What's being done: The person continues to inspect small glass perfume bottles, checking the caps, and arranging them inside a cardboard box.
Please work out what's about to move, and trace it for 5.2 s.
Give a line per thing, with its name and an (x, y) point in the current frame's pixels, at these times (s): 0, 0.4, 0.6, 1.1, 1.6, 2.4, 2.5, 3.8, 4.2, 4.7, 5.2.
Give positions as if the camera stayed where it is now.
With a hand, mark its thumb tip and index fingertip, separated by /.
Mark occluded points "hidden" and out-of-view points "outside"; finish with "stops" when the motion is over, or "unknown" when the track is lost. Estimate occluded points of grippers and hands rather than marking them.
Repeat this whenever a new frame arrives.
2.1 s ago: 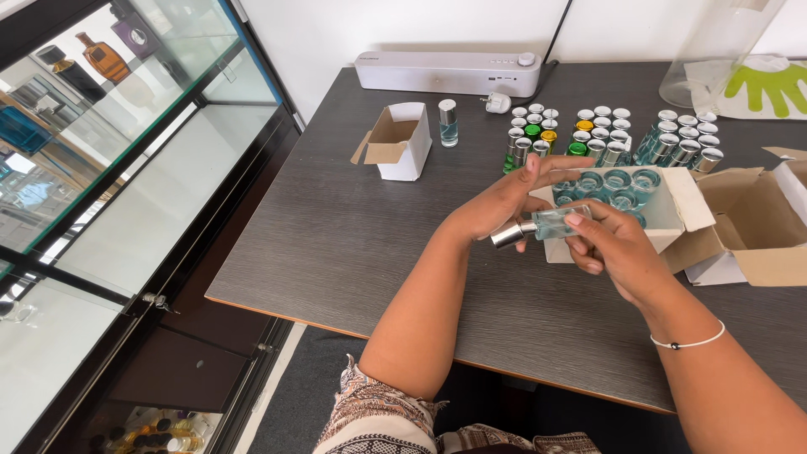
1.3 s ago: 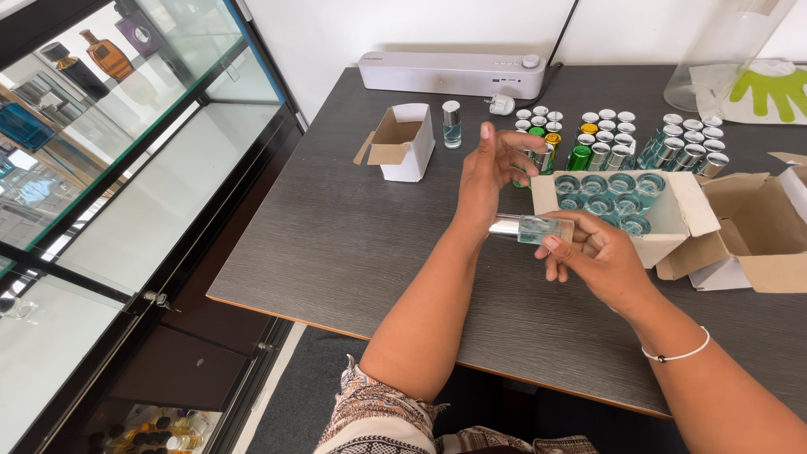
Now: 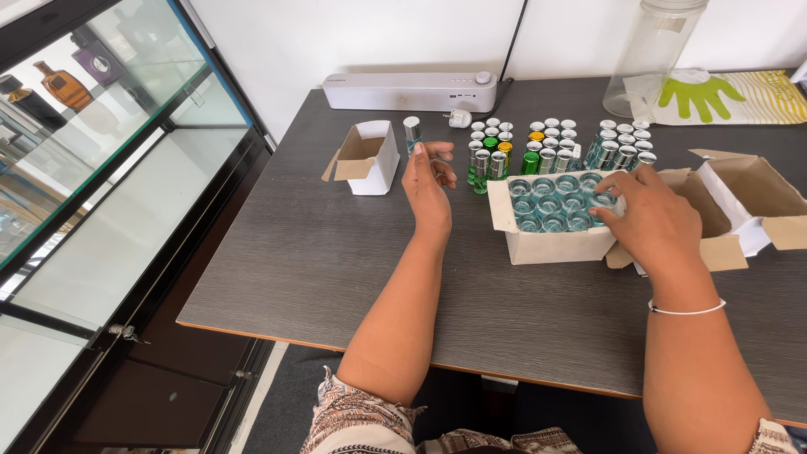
small pale blue glass spray bottle: (414, 140) (414, 140) (414, 140) (414, 140) (404, 153) (441, 192) (440, 196) (453, 208) (461, 211) (462, 212) (460, 205)
silver bottle cap: (412, 127) (412, 127) (412, 127) (412, 127) (400, 142) (427, 172) (428, 177) (453, 183) (461, 186) stops
left hand: (417, 148)/(450, 149) (418, 149)/(432, 143) (420, 159)/(424, 143) (453, 173)/(429, 128) (419, 151)/(398, 141) (426, 165)/(422, 168) (426, 166)/(424, 170) (456, 173)/(448, 201) (464, 175)/(467, 193) (464, 175)/(469, 189) (470, 175)/(476, 191)
right hand: (598, 210)/(601, 196) (597, 210)/(602, 198) (601, 199)/(601, 197) (550, 205)/(548, 207) (532, 228)/(531, 232) (451, 271)/(445, 273) (452, 257)/(447, 253) (457, 229)/(464, 231) stops

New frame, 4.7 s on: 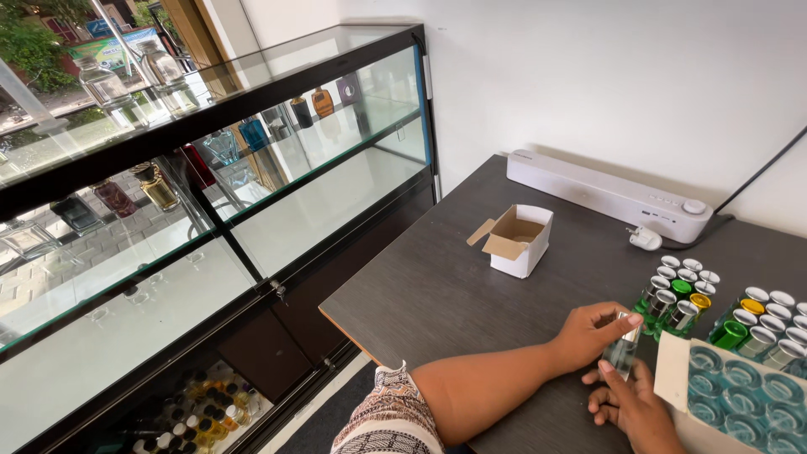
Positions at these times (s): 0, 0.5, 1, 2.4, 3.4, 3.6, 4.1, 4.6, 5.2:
left hand: (637, 317)/(635, 331) (644, 319)/(643, 336) (638, 314)/(650, 321) (642, 321)/(647, 331) (659, 330)/(656, 331) (661, 330)/(653, 337) (641, 323)/(653, 316) (636, 311)/(614, 321) (627, 304)/(631, 312)
right hand: (605, 362)/(607, 366) (608, 362)/(602, 361) (614, 361)/(607, 362) (619, 360)/(608, 357) (620, 360)/(614, 345) (617, 359)/(611, 347) (618, 362)/(608, 349) (620, 364)/(609, 365) (619, 362)/(608, 364)

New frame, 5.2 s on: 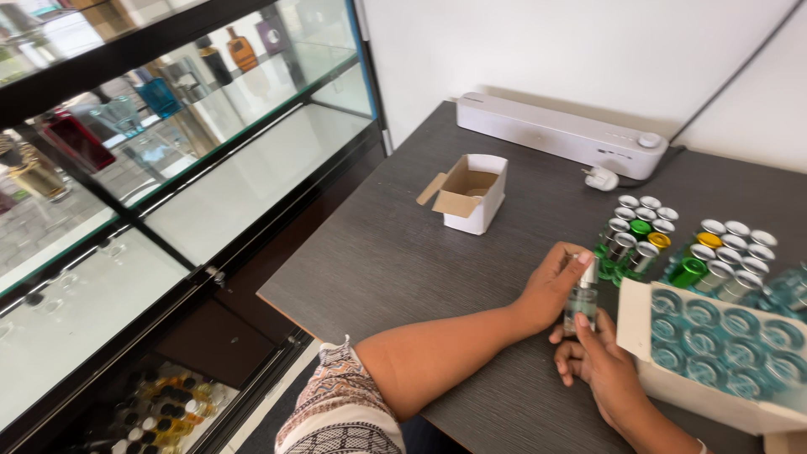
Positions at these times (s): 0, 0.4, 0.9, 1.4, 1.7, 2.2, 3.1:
silver bottle cap: (586, 271) (583, 268) (584, 264) (586, 253) (580, 247) (581, 257) (581, 257)
left hand: (585, 254)/(589, 262) (597, 261)/(582, 271) (595, 255)/(579, 269) (575, 239)/(592, 262) (580, 244)/(583, 251) (578, 265)/(571, 252) (609, 266)/(624, 288)

